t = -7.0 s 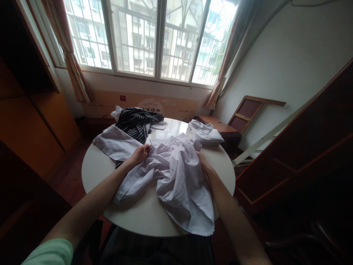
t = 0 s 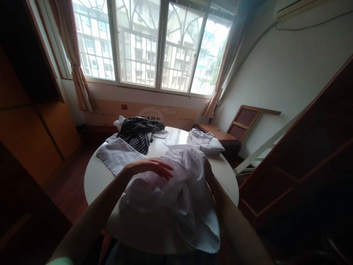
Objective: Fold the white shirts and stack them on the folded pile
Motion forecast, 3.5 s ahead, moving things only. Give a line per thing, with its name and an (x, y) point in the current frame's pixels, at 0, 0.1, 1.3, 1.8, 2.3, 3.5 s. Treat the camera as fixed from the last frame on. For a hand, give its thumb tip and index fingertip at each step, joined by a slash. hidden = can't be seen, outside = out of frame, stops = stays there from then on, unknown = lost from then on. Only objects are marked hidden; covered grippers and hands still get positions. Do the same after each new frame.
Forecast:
white button-up shirt: (172, 188) (171, 190) (171, 190) (172, 189) (172, 173) (177, 186)
left hand: (158, 164)/(162, 168) (156, 156)/(161, 163) (157, 179)/(164, 173) (161, 164)/(161, 166) (150, 137)/(149, 131) (161, 205)/(166, 205)

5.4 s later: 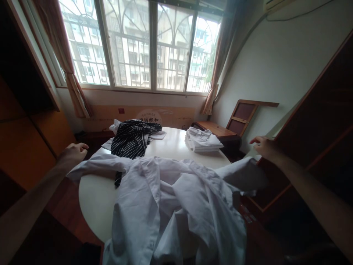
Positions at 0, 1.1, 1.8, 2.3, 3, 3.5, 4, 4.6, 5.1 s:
white button-up shirt: (174, 206) (173, 203) (169, 196) stops
left hand: (91, 149)/(91, 148) (148, 148)/(144, 150) unknown
right hand: (254, 143)/(249, 144) (191, 147)/(193, 148) (171, 162)/(172, 164) (170, 158)/(170, 153) (173, 157)/(174, 157) (178, 154)/(176, 153) (170, 161)/(170, 160) stops

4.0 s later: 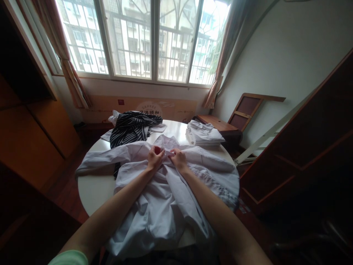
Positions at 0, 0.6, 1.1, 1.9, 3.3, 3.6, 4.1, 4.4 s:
left hand: (164, 150)/(161, 151) (163, 154)/(167, 152) stops

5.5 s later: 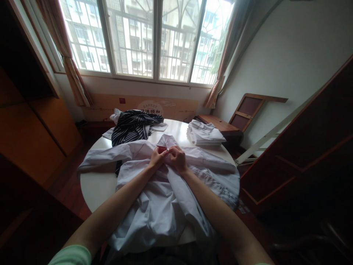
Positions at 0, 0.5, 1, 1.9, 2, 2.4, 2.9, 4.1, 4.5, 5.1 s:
white button-up shirt: (167, 188) (167, 188) (167, 187) (167, 188) (167, 188) (167, 188) (167, 188) (170, 177) (169, 178) (168, 181)
left hand: (168, 151)/(166, 149) (167, 150)/(165, 148) (167, 151)/(165, 149) (171, 153)/(168, 151) (171, 152)/(169, 152) (169, 150)/(169, 151) (171, 160)/(172, 161) (154, 132)/(153, 135) (168, 143)/(167, 136) (169, 160)/(168, 153)
right hand: (172, 154)/(168, 153) (170, 154)/(168, 152) (169, 152)/(169, 152) (171, 151)/(171, 152) (171, 151)/(171, 152) (170, 151)/(169, 151) (179, 153)/(173, 145) (197, 127)/(196, 134) (176, 143)/(179, 133) (193, 175)/(195, 173)

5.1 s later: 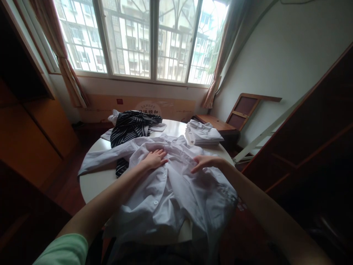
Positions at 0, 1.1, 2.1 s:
white button-up shirt: (168, 180) (170, 170) (174, 171)
left hand: (168, 160)/(167, 153) (142, 182)/(143, 178) (142, 167)/(137, 176)
right hand: (192, 174)/(194, 172) (207, 182)/(205, 181) (219, 163)/(217, 168)

